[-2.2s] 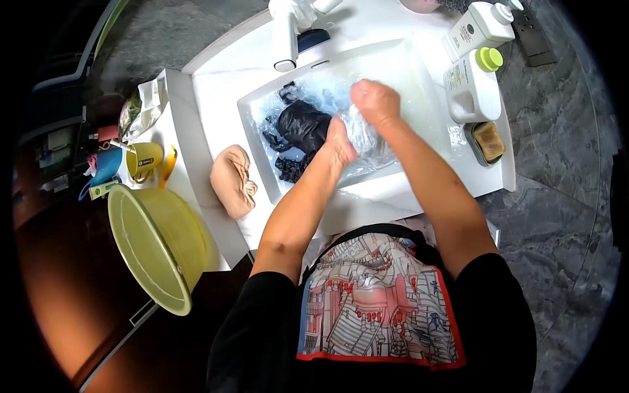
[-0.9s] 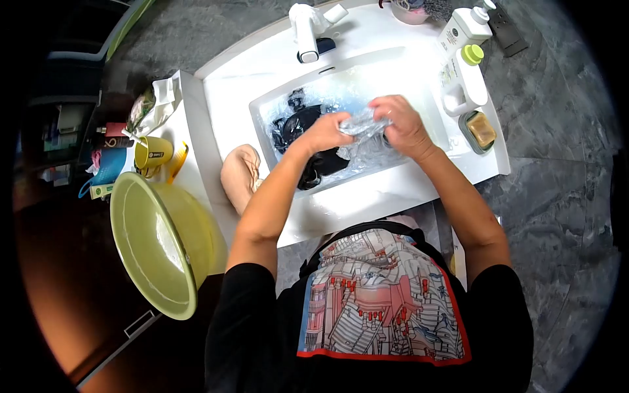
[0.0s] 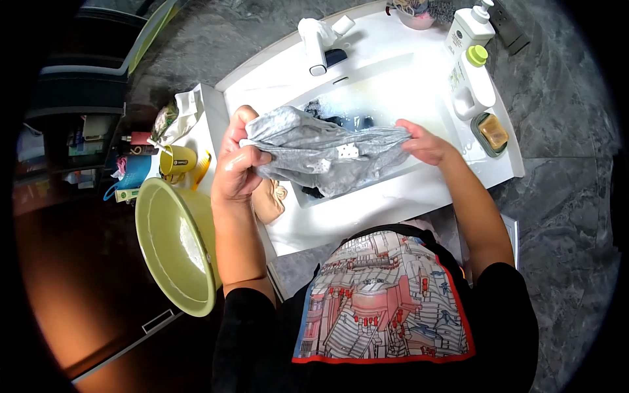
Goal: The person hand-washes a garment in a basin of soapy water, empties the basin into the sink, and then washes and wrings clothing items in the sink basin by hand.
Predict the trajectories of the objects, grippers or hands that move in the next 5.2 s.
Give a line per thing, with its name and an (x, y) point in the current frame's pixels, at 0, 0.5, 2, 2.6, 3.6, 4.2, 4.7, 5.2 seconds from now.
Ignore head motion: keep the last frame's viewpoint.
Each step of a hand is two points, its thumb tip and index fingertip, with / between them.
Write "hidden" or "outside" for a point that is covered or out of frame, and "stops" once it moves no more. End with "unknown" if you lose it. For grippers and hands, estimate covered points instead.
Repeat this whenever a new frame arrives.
light gray garment: (329, 152) (386, 130) (380, 142) (379, 122) (367, 142) (383, 132) (350, 142) (366, 124)
left hand: (265, 158)/(256, 131) (353, 109)/(350, 98) (370, 127)/(360, 115) (362, 110)/(376, 111) (352, 99)/(362, 101) (369, 112)/(384, 110) (321, 117)/(342, 105) (292, 110)/(311, 97)
right hand: (401, 147)/(388, 131) (419, 113)/(418, 93) (392, 119)/(395, 107) (351, 135)/(357, 131) (372, 129)/(369, 121) (393, 95)/(392, 94) (387, 151)/(384, 121) (428, 89)/(417, 84)

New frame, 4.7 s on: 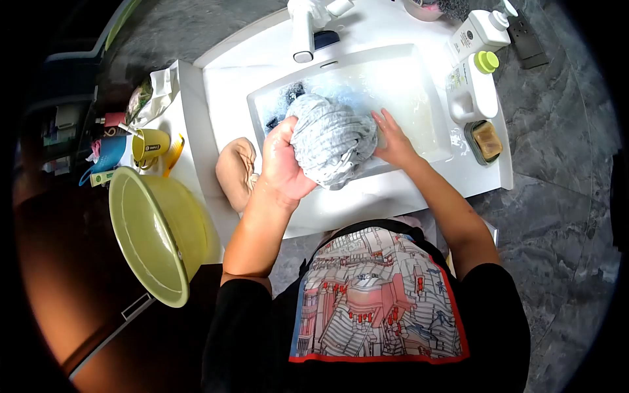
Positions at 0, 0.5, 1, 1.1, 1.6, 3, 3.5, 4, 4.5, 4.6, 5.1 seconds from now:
light gray garment: (332, 140) (352, 121) (376, 124) (381, 131) (366, 113) (371, 114) (373, 124) (355, 112) (371, 129) (370, 126) (366, 128)
left hand: (300, 118)/(326, 105) (269, 101)/(292, 87) (373, 121)/(354, 108) (367, 104)/(358, 110) (351, 101)/(368, 106) (357, 92)/(374, 91) (372, 93)/(355, 85) (337, 80)/(362, 88) (356, 96)/(378, 99) (353, 97)/(379, 100) (395, 159)/(397, 145)
right hand: (371, 147)/(372, 114) (426, 89)/(415, 81) (393, 113)/(398, 96) (394, 108)/(395, 97) (338, 127)/(342, 124) (349, 110)/(352, 109) (394, 101)/(399, 88) (349, 127)/(344, 124) (362, 83)/(369, 84) (374, 80)/(379, 83) (384, 105)/(368, 89)

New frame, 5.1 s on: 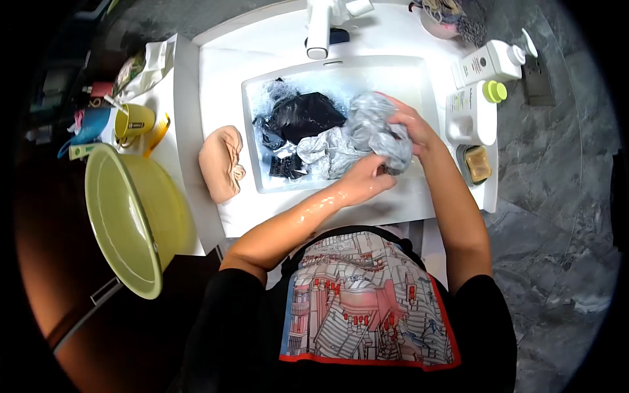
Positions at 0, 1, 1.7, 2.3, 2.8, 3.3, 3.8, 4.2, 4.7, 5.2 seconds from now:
light gray garment: (364, 136) (356, 110) (359, 123) (351, 140) (405, 150) (404, 174) (400, 162) (383, 148) (370, 139) (367, 129)
left hand: (390, 172)/(393, 158) (348, 84)/(364, 89) (316, 101)/(322, 100) (310, 152)/(307, 142) (370, 134)/(368, 123) (379, 146)/(391, 132) (352, 100)/(360, 98) unknown
right hand: (388, 117)/(372, 96) (344, 130)/(345, 123) (366, 136)/(372, 129) (385, 109)/(392, 92) (518, 128)/(527, 114) (464, 201)/(464, 197) (463, 151)/(466, 131) unknown

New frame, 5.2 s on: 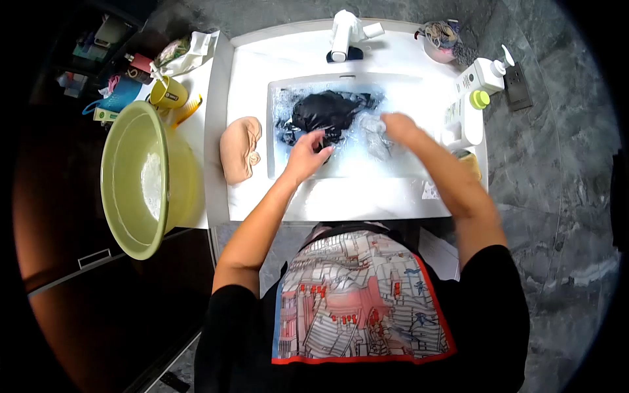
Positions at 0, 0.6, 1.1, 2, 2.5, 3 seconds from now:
light gray garment: (371, 132) (423, 62) (380, 106) (391, 117) (380, 136) (383, 122)
left hand: (331, 148)/(323, 133) (381, 87)/(375, 74) (386, 85)/(380, 63) (339, 101)/(377, 102) (373, 119)/(393, 120) (364, 97)/(369, 101)
right hand: (389, 126)/(382, 120) (512, 40)/(493, 10) (394, 124)/(415, 101) (372, 143)/(394, 99) (429, 104)/(389, 87) (408, 102)/(408, 96)

